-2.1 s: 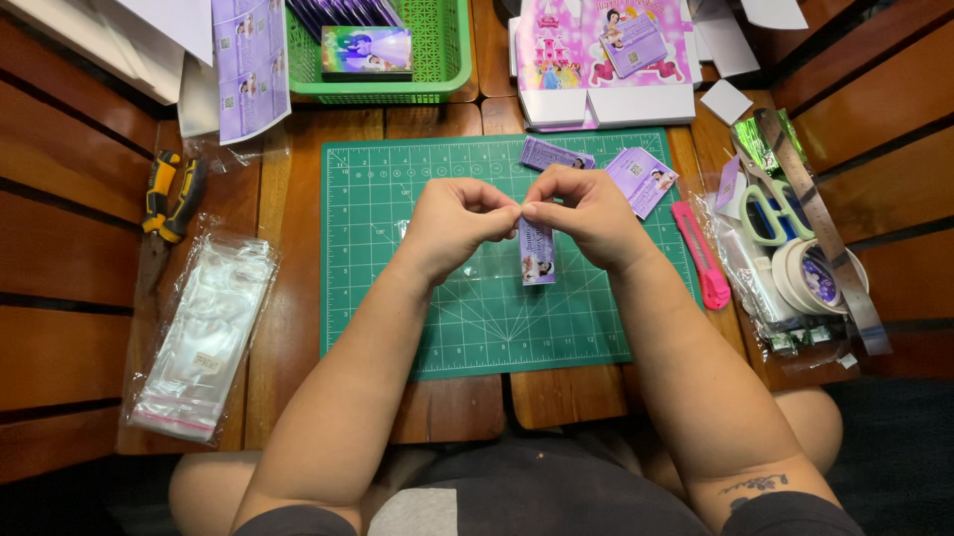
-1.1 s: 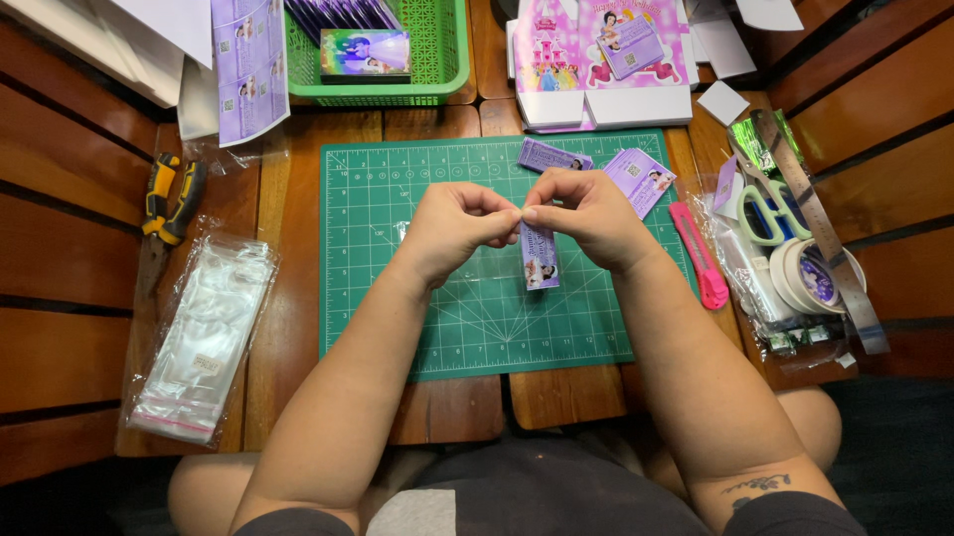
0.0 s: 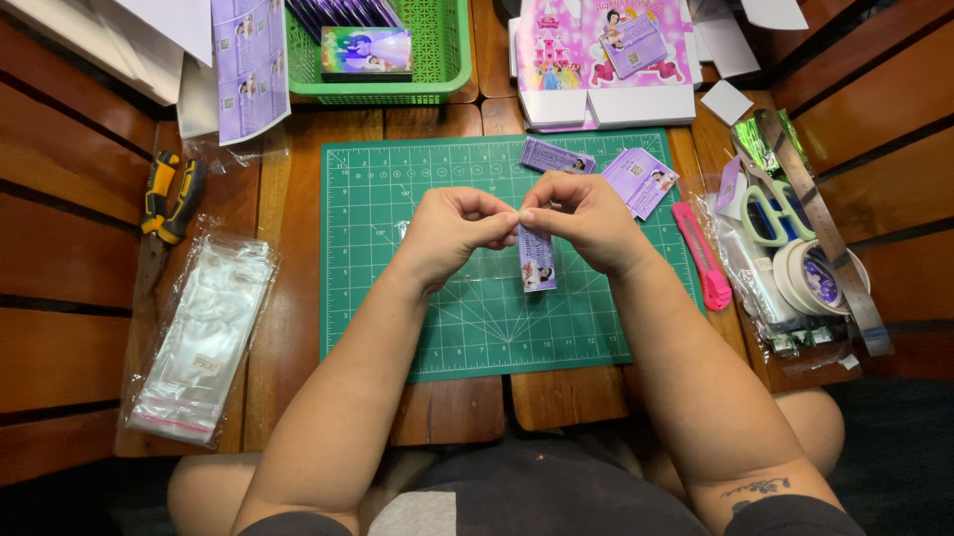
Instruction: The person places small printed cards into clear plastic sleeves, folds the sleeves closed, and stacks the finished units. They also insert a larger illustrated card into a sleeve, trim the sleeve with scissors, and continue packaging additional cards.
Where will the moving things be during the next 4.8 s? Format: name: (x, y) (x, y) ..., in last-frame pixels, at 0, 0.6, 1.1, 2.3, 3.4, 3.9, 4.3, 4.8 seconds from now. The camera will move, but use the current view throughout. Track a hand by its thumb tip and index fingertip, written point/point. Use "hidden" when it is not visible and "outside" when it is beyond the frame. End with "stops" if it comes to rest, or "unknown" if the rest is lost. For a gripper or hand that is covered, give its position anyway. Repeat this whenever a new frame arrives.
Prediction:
small purple printed label: (535, 256) (537, 256) (537, 256) (532, 257) (529, 210) (524, 221) (521, 238) (515, 233)
left hand: (515, 222)/(517, 217) (514, 221)/(518, 217) (515, 223)/(518, 217) (512, 219)/(514, 216) (534, 208)/(523, 203) (522, 217)/(518, 213) (491, 215)/(501, 217) (522, 238)/(521, 220)
right hand: (519, 221)/(522, 217) (519, 222)/(524, 217) (519, 223)/(522, 217) (517, 223)/(522, 211) (545, 191)/(544, 193) (544, 197)/(544, 203) (552, 204)/(555, 212) (539, 233)/(539, 213)

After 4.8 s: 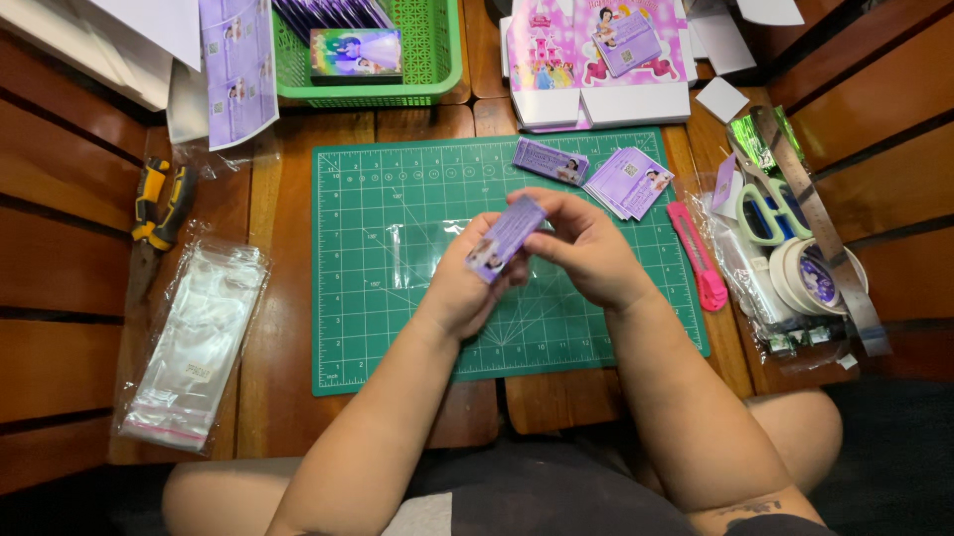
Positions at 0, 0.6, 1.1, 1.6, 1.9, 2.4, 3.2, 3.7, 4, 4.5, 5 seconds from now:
small purple printed label: (507, 238) (614, 215) (642, 244) (632, 244) (600, 238) (550, 240) stops
left hand: (514, 242)/(513, 224) (510, 245)/(512, 231) (519, 271)/(520, 237) stops
right hand: (530, 238)/(530, 218) (613, 210)/(636, 187) (647, 237)/(661, 217) (638, 236)/(641, 219) (598, 244)/(602, 216) (549, 247)/(543, 216) stops

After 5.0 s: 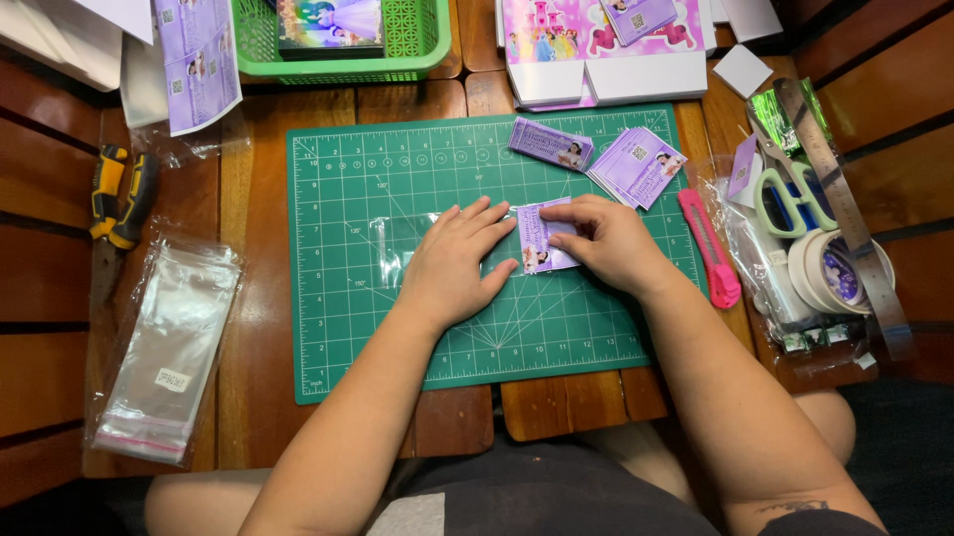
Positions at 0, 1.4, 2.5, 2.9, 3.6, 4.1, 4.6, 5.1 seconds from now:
small purple printed label: (546, 237) (546, 220) (481, 227) (489, 225) (494, 224) (491, 227) (503, 227) (487, 230)
clear plastic sleeve: (459, 247) (463, 225) (397, 264) (394, 264) (398, 265) (396, 259) (410, 247) (404, 248)
folded white backing paper: hidden hidden (490, 207) (475, 140) (460, 142) stops
left hand: (513, 264)/(515, 222) (478, 293)/(472, 253) (493, 248)/(473, 206) (498, 252)/(473, 209) (495, 243)/(476, 205) (485, 234)/(473, 184) (499, 250)/(493, 214) (483, 246)/(482, 218)
right hand: (550, 241)/(540, 214) (569, 228)/(562, 213) (502, 232)/(506, 229) (492, 147)/(508, 122) (524, 208)/(529, 192) (515, 208)/(509, 188) (534, 219)/(530, 183) (500, 230)/(502, 199)

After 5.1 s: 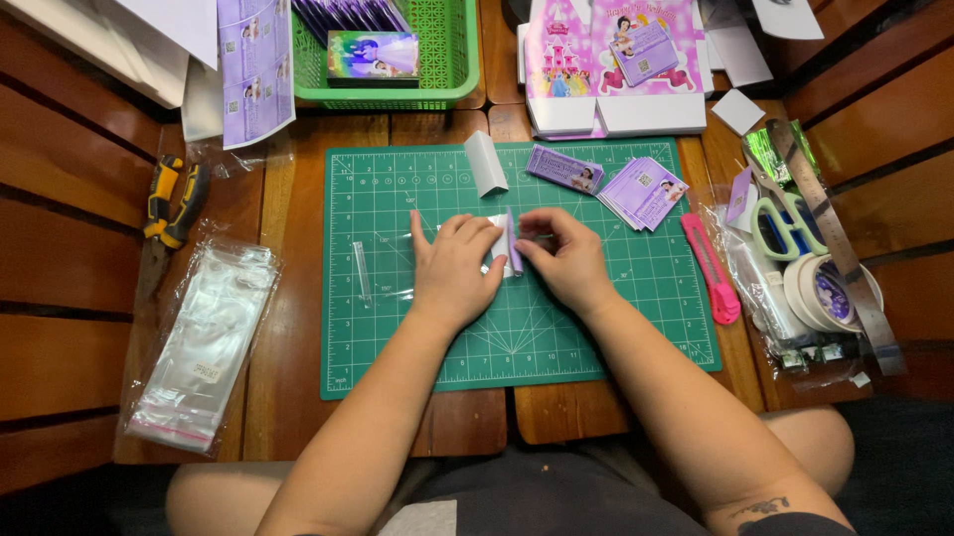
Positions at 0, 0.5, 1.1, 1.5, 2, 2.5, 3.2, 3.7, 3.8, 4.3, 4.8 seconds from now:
left hand: (503, 258)/(502, 233) (481, 251)/(483, 244) (482, 250)/(483, 244) (483, 249)/(484, 242) (484, 248)/(486, 240) (495, 266)/(493, 231) (497, 274)/(486, 222) (498, 273)/(487, 222) (497, 274)/(487, 222) (517, 259)/(486, 226) (514, 217)/(484, 216)
right hand: (519, 244)/(522, 216) (507, 249)/(498, 238) (505, 251)/(496, 245) (503, 251)/(495, 247) (503, 253)/(495, 247) (501, 255)/(495, 248) (496, 214)/(520, 217) (516, 282)/(540, 242) (522, 285)/(544, 234) (504, 277)/(536, 243) (506, 277)/(536, 250)

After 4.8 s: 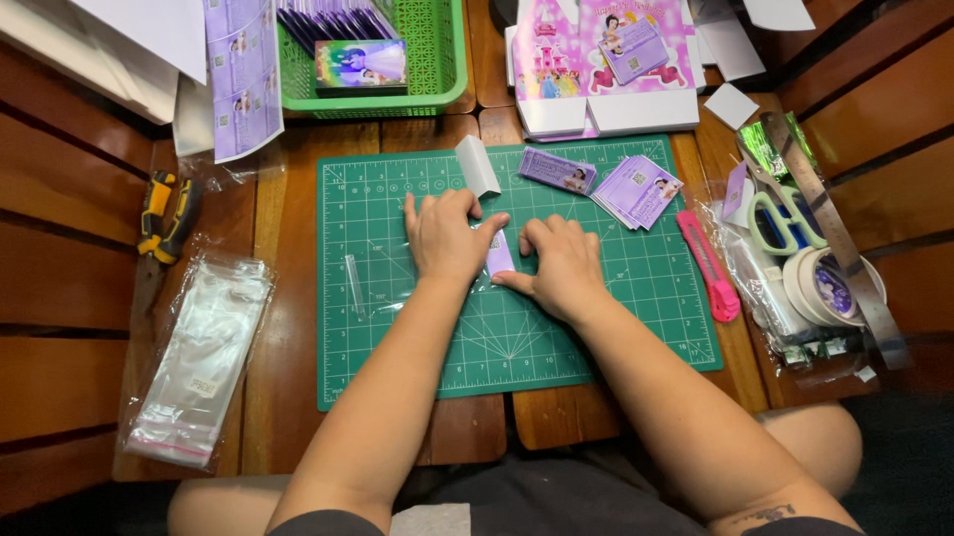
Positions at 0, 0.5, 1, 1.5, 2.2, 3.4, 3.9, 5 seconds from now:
small purple printed label: (498, 253) (481, 247) (458, 318) (468, 343) (481, 345) (466, 339) (470, 343) (477, 333)
clear plastic sleeve: (423, 270) (406, 289) (465, 267) (472, 315) (495, 314) (495, 295) (497, 299) (502, 288)
large illustrated princess card: (361, 64) (361, 64) (361, 64) (361, 64) (353, 63) (399, 26) (543, 118) (585, 202)
left hand: (506, 221)/(476, 221) (472, 244)/(460, 242) (433, 207)/(452, 207) (528, 245)/(531, 232) (522, 260)/(522, 253) (518, 241)/(522, 238) (522, 243)/(525, 238) (528, 235)/(531, 234)
right hand: (499, 282)/(528, 253) (483, 270)/(500, 219) (470, 306)/(472, 307) (442, 315)/(455, 301) (373, 83)/(420, 64) (453, 40)/(458, 21) (577, 139)/(588, 117) (631, 186)/(626, 172)

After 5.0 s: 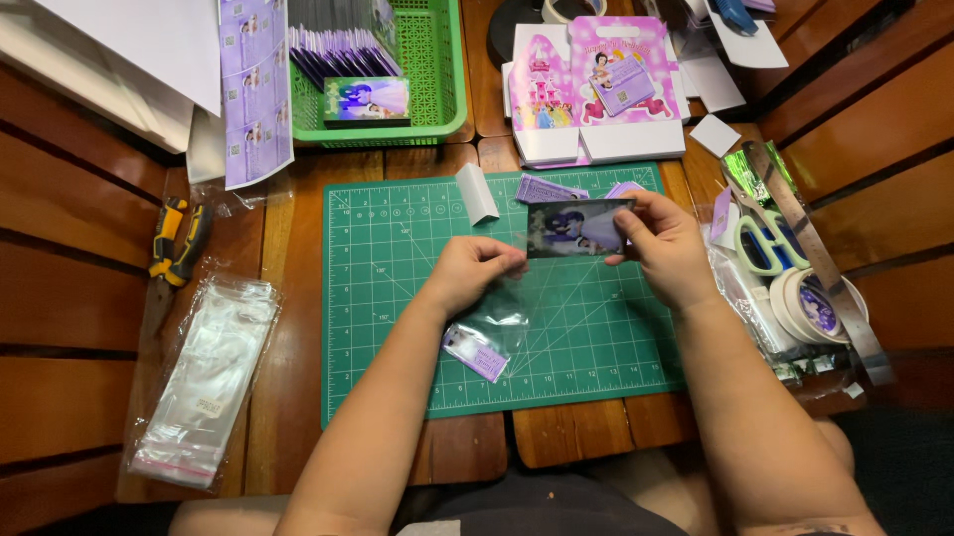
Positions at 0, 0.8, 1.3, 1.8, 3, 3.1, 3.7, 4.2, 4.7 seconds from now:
small purple printed label: (475, 353) (477, 348) (488, 342) (491, 337) (483, 351) (491, 351) hidden hidden hidden
clear plastic sleeve: (499, 310) (500, 309) (505, 303) (502, 302) (511, 306) (512, 305) (532, 257) (533, 244) (530, 254)
large illustrated princess card: (577, 228) (571, 236) (565, 254) (564, 259) (559, 227) (546, 233) (534, 272) (546, 296) (547, 290)
left hand: (524, 259)/(526, 258) (524, 270)/(524, 263) (520, 273)/(517, 265) (520, 272)/(518, 256) (533, 249)/(528, 240) (532, 241)/(528, 234) (503, 262)/(533, 244) (495, 258)/(529, 245) (498, 256)/(530, 244)
right hand: (620, 213)/(616, 199) (614, 234)/(607, 226) (609, 255)/(623, 236) (609, 255)/(620, 255) (574, 196)/(578, 160) (559, 203)/(562, 180) (562, 272)/(571, 271) (582, 306)/(598, 316) (592, 293)/(597, 306)

